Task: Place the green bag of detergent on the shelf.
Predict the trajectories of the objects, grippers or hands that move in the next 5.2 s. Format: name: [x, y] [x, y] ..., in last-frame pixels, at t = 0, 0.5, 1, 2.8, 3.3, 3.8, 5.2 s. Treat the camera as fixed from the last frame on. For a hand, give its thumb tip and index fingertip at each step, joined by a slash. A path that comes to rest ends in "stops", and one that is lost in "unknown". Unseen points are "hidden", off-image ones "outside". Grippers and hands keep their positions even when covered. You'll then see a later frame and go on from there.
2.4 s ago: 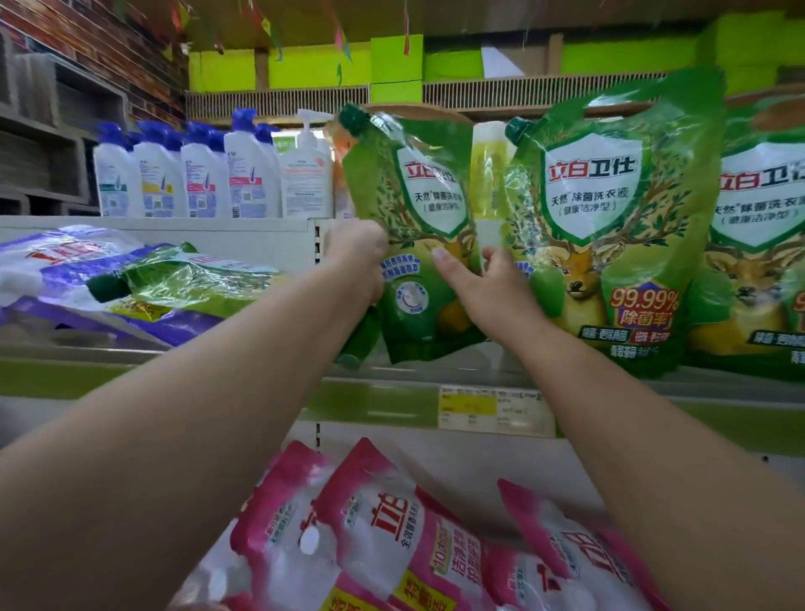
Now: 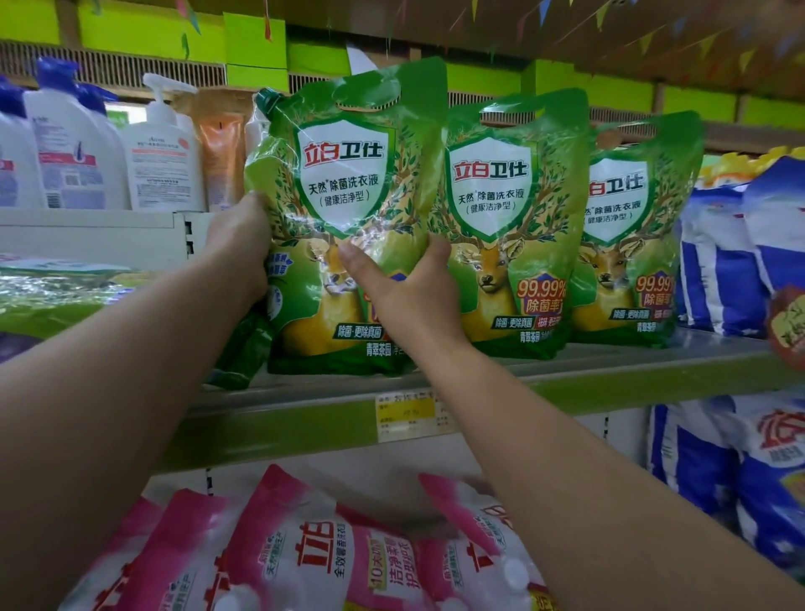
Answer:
green detergent pouch with deer: [352, 227] [354, 225] [351, 222] [338, 219] stops
green detergent pouch with deer: [82, 300] [82, 300] [82, 300] [132, 305] [107, 263] [115, 222] [112, 220]
right hand: [343, 241]/[418, 225] [352, 241]/[422, 246] [330, 235]/[399, 193] [111, 380]/[185, 287] [113, 363]/[191, 280] [143, 300]/[226, 257] [108, 257]/[185, 273]

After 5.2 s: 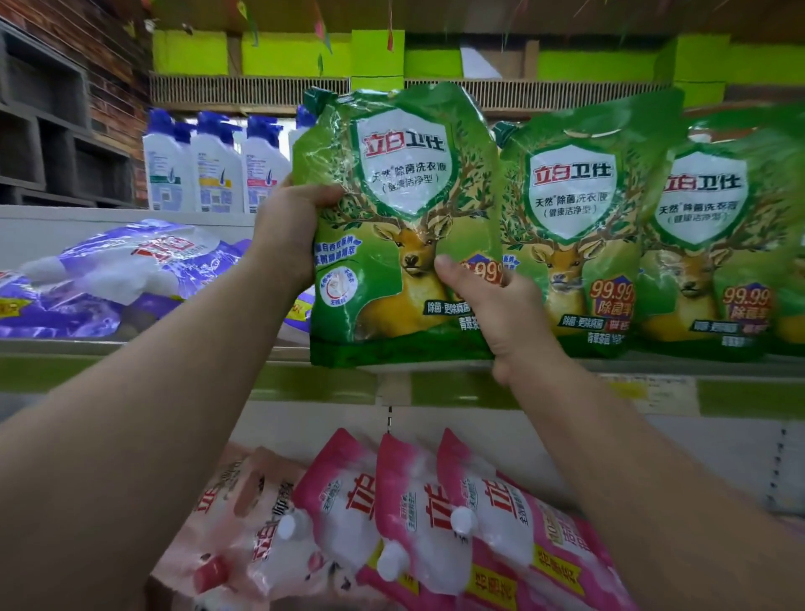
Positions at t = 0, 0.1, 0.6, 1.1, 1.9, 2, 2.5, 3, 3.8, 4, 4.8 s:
green detergent pouch with deer: [405, 229] [407, 230] [460, 209] [475, 216] [454, 208] [442, 213] [413, 223] [400, 215] [421, 222] stops
purple and white detergent pouch: [214, 280] [214, 280] [214, 280] [267, 290] [237, 275] [214, 270] [203, 273] [211, 275] stops
left hand: [344, 199]/[336, 182] [343, 197]/[334, 183] [339, 243]/[350, 237] [385, 293]/[392, 301] [357, 305]/[361, 297] [332, 306]/[338, 296] [332, 291]/[334, 270] [356, 208]/[337, 248] [373, 221]/[339, 242] stops
right hand: [434, 256]/[452, 268] [440, 254]/[455, 268] [490, 234]/[506, 259] [509, 235]/[513, 258] [487, 227]/[490, 250] [475, 238]/[479, 259] [445, 246]/[453, 265] [425, 248]/[455, 252] [400, 277]/[482, 265] [401, 281]/[473, 268] [410, 283]/[477, 271]

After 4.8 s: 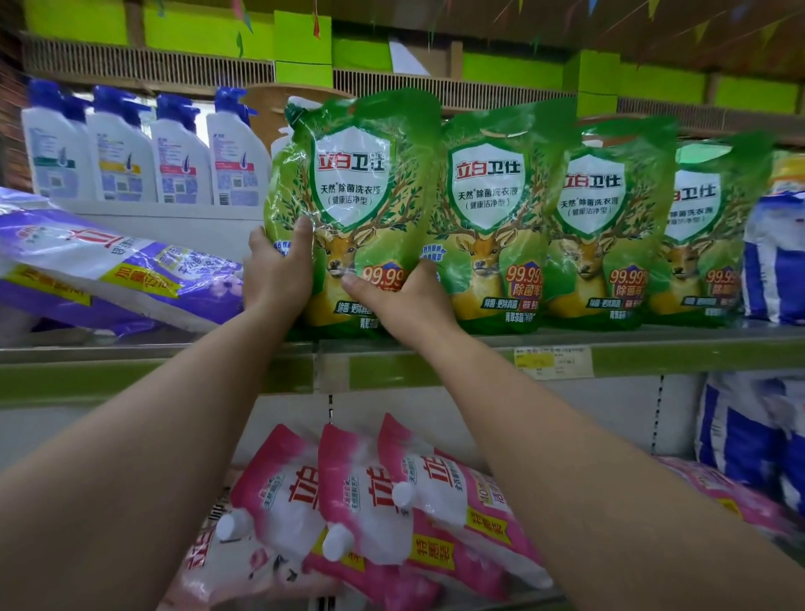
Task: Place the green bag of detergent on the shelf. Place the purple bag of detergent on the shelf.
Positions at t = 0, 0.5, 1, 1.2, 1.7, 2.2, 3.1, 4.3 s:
left hand: [299, 213]/[274, 228] [293, 214]/[259, 228] [285, 214]/[259, 235] [284, 214]/[260, 235] [284, 215]/[257, 235] [289, 217]/[258, 236] [286, 216]/[243, 225] [95, 252]/[50, 288]
right hand: [344, 271]/[409, 260] [352, 274]/[417, 249] [350, 279]/[407, 250] [365, 258]/[416, 243] [505, 231]/[575, 243] [485, 250]/[536, 266] [419, 222]/[436, 233] [158, 272]/[193, 257]

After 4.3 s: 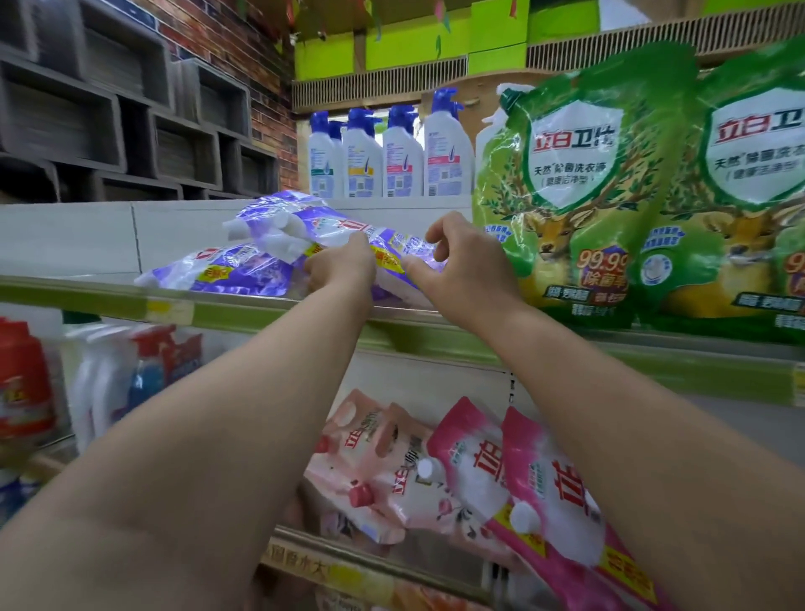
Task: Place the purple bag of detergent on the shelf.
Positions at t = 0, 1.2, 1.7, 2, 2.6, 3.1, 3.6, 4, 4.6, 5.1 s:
purple and white detergent pouch: [365, 249] [368, 242] [368, 213] [351, 201] [356, 183] [373, 183] [398, 183] [392, 178] [396, 187] [399, 192]
left hand: [356, 236]/[326, 262] [380, 256]/[375, 247] [340, 189]/[335, 194] [314, 179]/[316, 188] [306, 164]/[316, 175] [317, 157]/[327, 179] [359, 176]/[340, 189] [364, 184]/[323, 188] [361, 192]/[332, 193] [362, 198]/[337, 193]
right hand: [402, 251]/[426, 239] [397, 260]/[419, 245] [397, 236]/[432, 221] [398, 227]/[454, 212] [368, 182]/[423, 192] [376, 211]/[397, 217] [393, 210]/[414, 220] [393, 210]/[415, 217] [394, 221]/[414, 224] [396, 218]/[421, 226]

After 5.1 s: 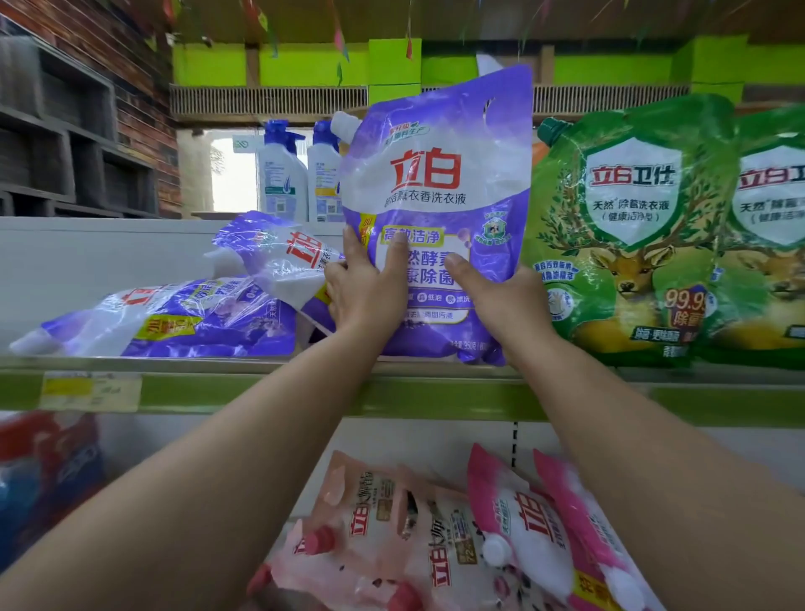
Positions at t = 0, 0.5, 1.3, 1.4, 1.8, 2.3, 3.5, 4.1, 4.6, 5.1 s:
purple and white detergent pouch: [434, 220] [439, 221] [438, 221] [439, 222] [440, 223] [438, 222] [407, 223] [395, 227] [399, 225] [404, 233]
purple and white detergent pouch: [289, 258] [289, 258] [269, 251] [272, 252] [282, 259] [288, 270] [134, 288] [112, 291] [127, 293] [127, 293]
purple and white detergent pouch: [170, 321] [170, 321] [170, 321] [170, 321] [170, 321] [170, 321] outside stops
left hand: [396, 227]/[345, 219] [403, 226]/[360, 222] [369, 286]/[345, 253] [363, 303]/[346, 260] [364, 328]/[347, 258] [341, 319]/[337, 262] [148, 325]/[151, 271] [158, 308]/[148, 276] [335, 234]/[326, 271] [399, 267]/[382, 279]
right hand: [445, 252]/[463, 261] [447, 251]/[471, 259] [450, 253]/[473, 266] [453, 250]/[475, 265] [453, 250]/[474, 263] [453, 249]/[478, 270] [416, 249]/[440, 262] [404, 252]/[429, 257] [402, 254]/[430, 263] [400, 292]/[452, 275]

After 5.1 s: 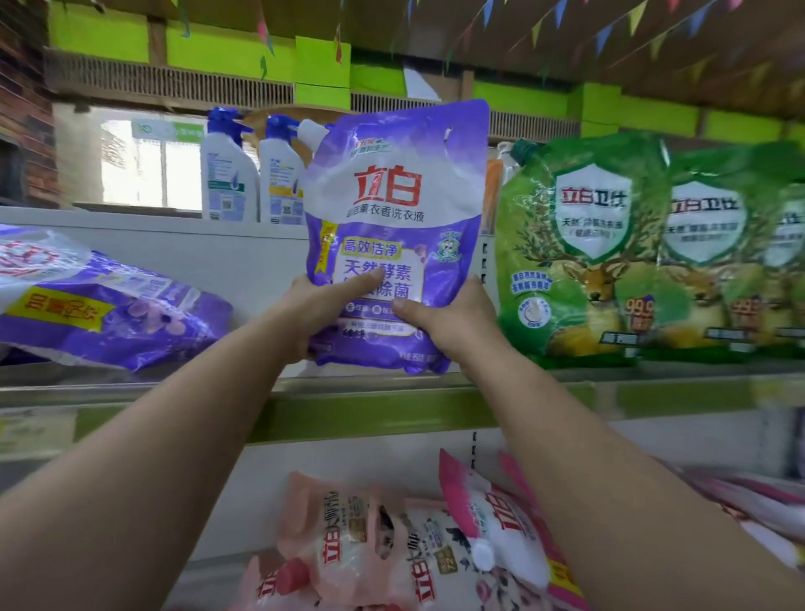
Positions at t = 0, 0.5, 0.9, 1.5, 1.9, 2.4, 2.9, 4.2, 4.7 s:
purple and white detergent pouch: [82, 302] [82, 302] [82, 302] [82, 302] [82, 302] [82, 302] [82, 302] [67, 298] [37, 302]
left hand: [384, 274]/[361, 286] [383, 278]/[335, 281] [382, 283]/[332, 282] [388, 291]/[330, 286] [381, 281]/[320, 275] [378, 284]/[324, 279] [340, 256]/[268, 247] [46, 253]/outside outside
right hand: [385, 300]/[432, 283] [400, 298]/[446, 287] [387, 309]/[445, 284] [390, 313]/[439, 291] [390, 308]/[441, 288] [396, 313]/[441, 290] [410, 275]/[467, 248] [121, 323]/[166, 288] [86, 313]/[138, 278]

